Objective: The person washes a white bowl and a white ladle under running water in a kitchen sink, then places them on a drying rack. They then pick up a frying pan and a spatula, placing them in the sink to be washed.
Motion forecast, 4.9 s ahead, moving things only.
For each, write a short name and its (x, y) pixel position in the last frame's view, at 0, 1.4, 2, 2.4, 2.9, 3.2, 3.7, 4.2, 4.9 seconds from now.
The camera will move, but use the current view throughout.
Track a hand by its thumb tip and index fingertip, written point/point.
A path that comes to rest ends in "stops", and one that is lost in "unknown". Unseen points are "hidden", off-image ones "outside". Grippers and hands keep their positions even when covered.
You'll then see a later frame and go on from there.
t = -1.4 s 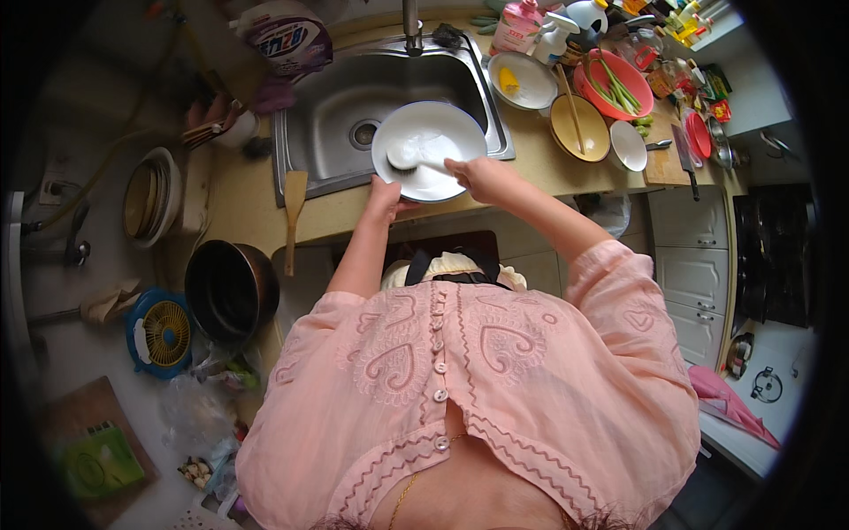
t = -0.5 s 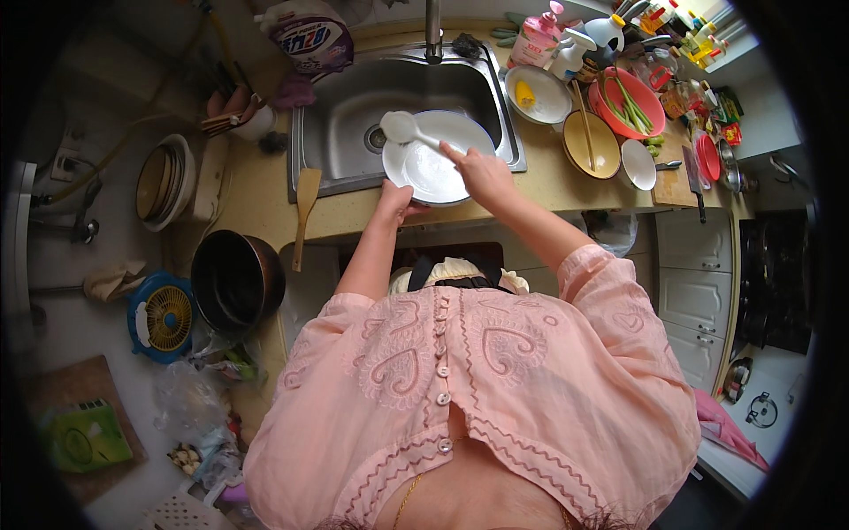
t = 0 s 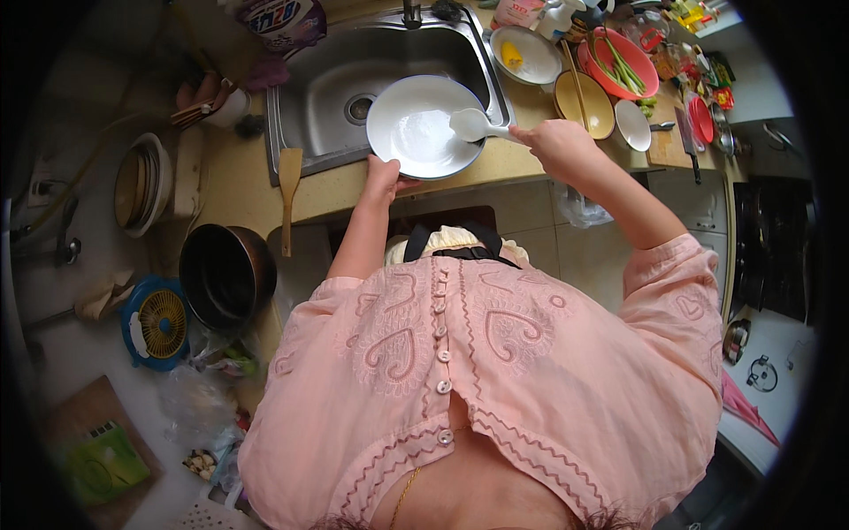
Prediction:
white bowl with blue pattern: (426, 126) (432, 125) (433, 125) (430, 124) (431, 124) (431, 122) (428, 118) (413, 117) (400, 109)
white dish brush with yellow handle: (492, 130) (425, 109) (483, 124) (478, 107) (467, 153) (418, 130) (394, 105) (466, 81) (454, 99)
left hand: (399, 166)/(399, 145) (402, 161)/(406, 141) (400, 163)/(406, 141) (399, 161)/(406, 141) (400, 159)/(404, 140) (402, 157)/(398, 137) (401, 147)/(404, 133) (392, 146)/(395, 133) (394, 125)/(383, 119)
right hand: (539, 147)/(511, 129) (474, 135)/(447, 116) (529, 150)/(506, 130) (512, 130)/(503, 117) (511, 175)/(493, 158) (454, 152)/(440, 135) (428, 127)/(416, 110) (476, 113)/(487, 119) (426, 101)/(429, 110)

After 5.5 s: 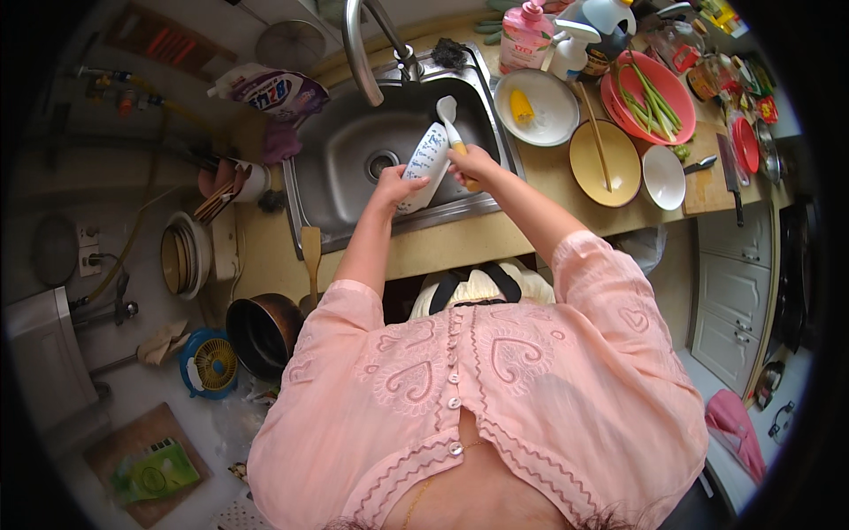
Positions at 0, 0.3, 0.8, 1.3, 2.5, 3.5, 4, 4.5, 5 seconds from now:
white bowl with blue pattern: (423, 168) (424, 177) (421, 172) (422, 176) (410, 153) (407, 167) (418, 173) (432, 168) (434, 171)
white dish brush with yellow handle: (454, 135) (444, 166) (445, 132) (432, 137) (417, 177) (465, 186) (445, 159) (421, 130) (406, 123)
left hand: (429, 180)/(423, 174) (426, 178)/(422, 172) (416, 176)/(415, 172) (412, 180)/(412, 180) (381, 157)/(387, 155) (365, 178)/(366, 173) (383, 166)/(391, 170) (409, 160)/(409, 159) (414, 166)/(414, 169)
right hand: (445, 154)/(451, 160) (480, 191)/(472, 165) (462, 162)/(464, 143) (452, 169)/(453, 144) (451, 214)/(442, 185) (467, 198)/(467, 200) (464, 188)/(464, 166) (459, 147)/(447, 130) (452, 140)/(447, 122)

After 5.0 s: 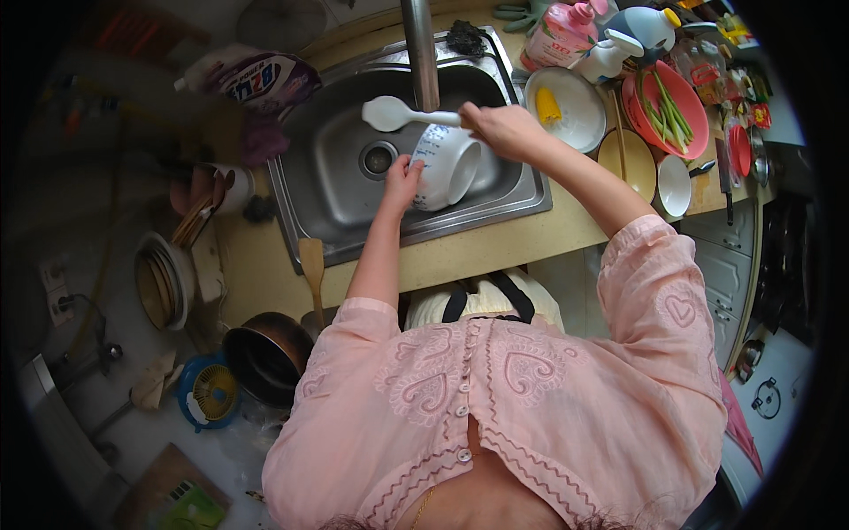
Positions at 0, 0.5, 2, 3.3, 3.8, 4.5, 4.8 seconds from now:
white bowl with blue pattern: (444, 167) (445, 160) (461, 155) (445, 166) (440, 168) (428, 140) (430, 137)
white dish brush with yellow handle: (422, 117) (369, 73) (503, 127) (468, 126) (460, 131) (486, 187) (486, 176)
left hand: (423, 162)/(421, 164) (424, 158)/(422, 159) (438, 133)/(439, 127) (436, 152)/(436, 146) (430, 159)/(432, 156) (415, 138)/(417, 130) (420, 140)/(420, 135)
right hand: (475, 138)/(469, 118) (425, 57)/(425, 59) (527, 162)/(523, 134) (497, 164)/(494, 142) (491, 165)/(490, 142) (481, 196)/(485, 209) (493, 207)/(497, 189)

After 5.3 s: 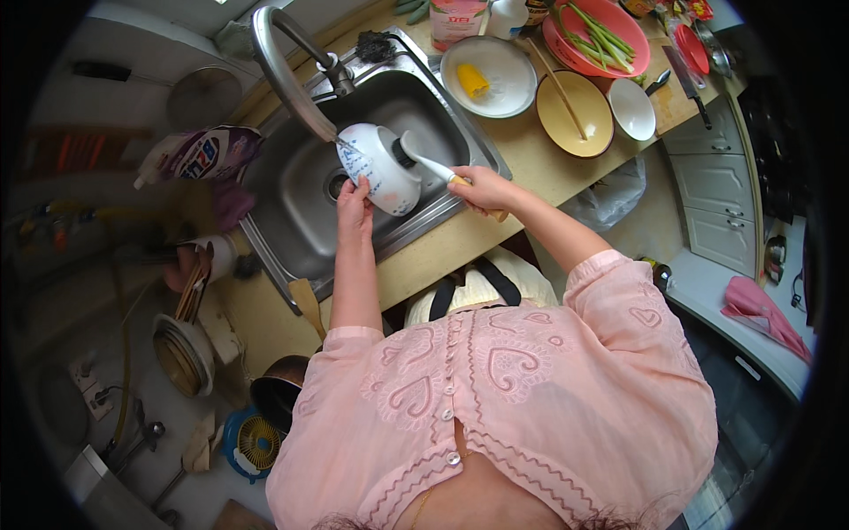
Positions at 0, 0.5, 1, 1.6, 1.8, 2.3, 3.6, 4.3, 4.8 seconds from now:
white bowl with blue pattern: (378, 168) (384, 163) (364, 176) (373, 179) (372, 179) (372, 180) (381, 168) (396, 159) (377, 170)
white dish brush with yellow handle: (434, 167) (422, 138) (418, 150) (377, 193) (404, 167) (399, 199) (401, 186) (411, 167) (400, 178)
left hand: (364, 176)/(366, 172) (405, 177)/(401, 180) (343, 214)/(337, 206) (363, 215)/(360, 197) (362, 209)/(355, 193) (370, 202)/(348, 191) (378, 185)/(344, 164) (375, 141)/(358, 130) (353, 164)/(331, 154)
right hand: (450, 185)/(449, 178) (389, 153)/(417, 158) (398, 166)/(407, 176) (409, 203)/(402, 193) (427, 188)/(425, 182) (431, 202)/(429, 199) (421, 198)/(411, 183) (421, 191)/(416, 171) (419, 201)/(412, 183)

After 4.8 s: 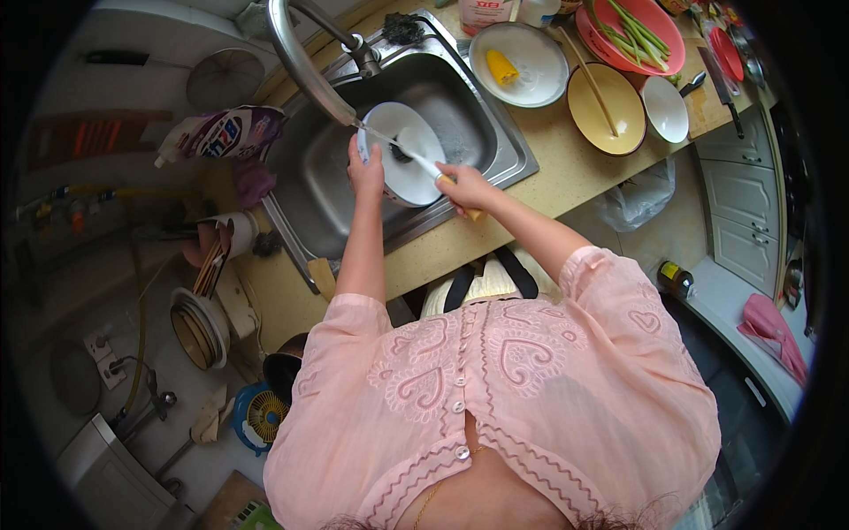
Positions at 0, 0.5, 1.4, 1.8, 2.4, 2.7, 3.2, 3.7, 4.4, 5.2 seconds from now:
white bowl with blue pattern: (402, 154) (407, 163) (424, 135) (414, 150) (397, 153) (398, 177) (396, 171) (399, 156) (407, 138) (393, 149)
white dish brush with yellow handle: (424, 163) (430, 146) (512, 168) (525, 170) (528, 177) stops
left hand: (378, 147)/(356, 135) (386, 183)/(369, 170) (405, 136)/(383, 109) (397, 143)/(378, 124) (402, 180)/(382, 153) (399, 114)/(406, 102) (408, 98)/(409, 96) (361, 142)/(380, 141) (362, 168)/(370, 155) (380, 151)/(376, 143)
right hand: (443, 186)/(437, 168) (452, 164)/(442, 153) (540, 210)/(539, 184) (521, 178)/(521, 163) (397, 143)/(389, 144) (393, 164)/(388, 159) (397, 169)/(390, 166) (419, 141)/(407, 137) (428, 125)/(418, 122) (443, 149)/(438, 151)

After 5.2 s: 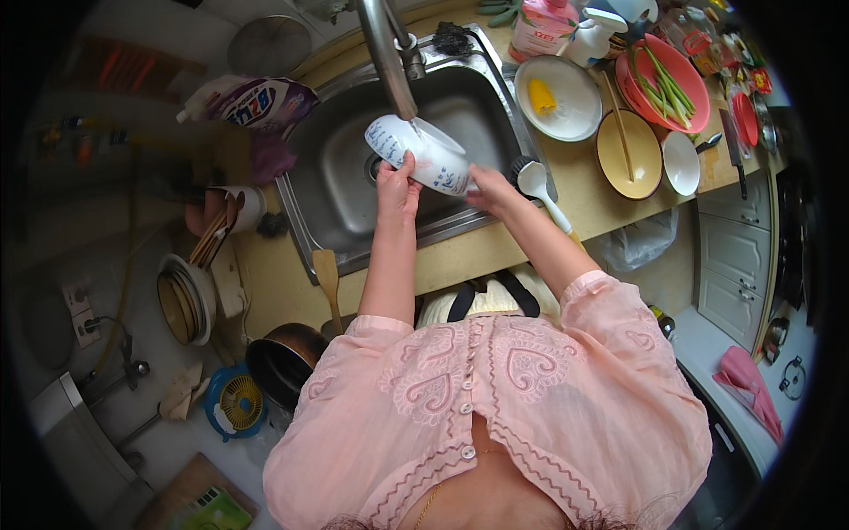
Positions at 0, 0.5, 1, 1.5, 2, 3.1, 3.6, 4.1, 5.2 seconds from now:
white bowl with blue pattern: (419, 154) (441, 177) (431, 178) (424, 168) (413, 149) (441, 145) (445, 147) (423, 171) (419, 171)
white dish brush with yellow handle: (549, 205) (549, 205) (549, 205) (549, 205) (549, 205) (549, 205) (549, 205) (549, 205) (477, 173)
left hand: (409, 153)/(405, 145) (449, 172)/(443, 158) (436, 180)/(429, 168) (425, 189)/(419, 174) (430, 168)/(422, 157) (456, 178)/(428, 152) (423, 185)/(390, 165) (406, 205)/(407, 188) (415, 196)/(380, 172)
right hand: (467, 163)/(461, 164) (402, 128)/(404, 116) (395, 124)/(395, 119) (425, 105)/(409, 129) (441, 133)/(413, 150) (477, 168)/(490, 124) (484, 163)/(492, 137) (510, 153)/(519, 142) (490, 176)/(486, 171)

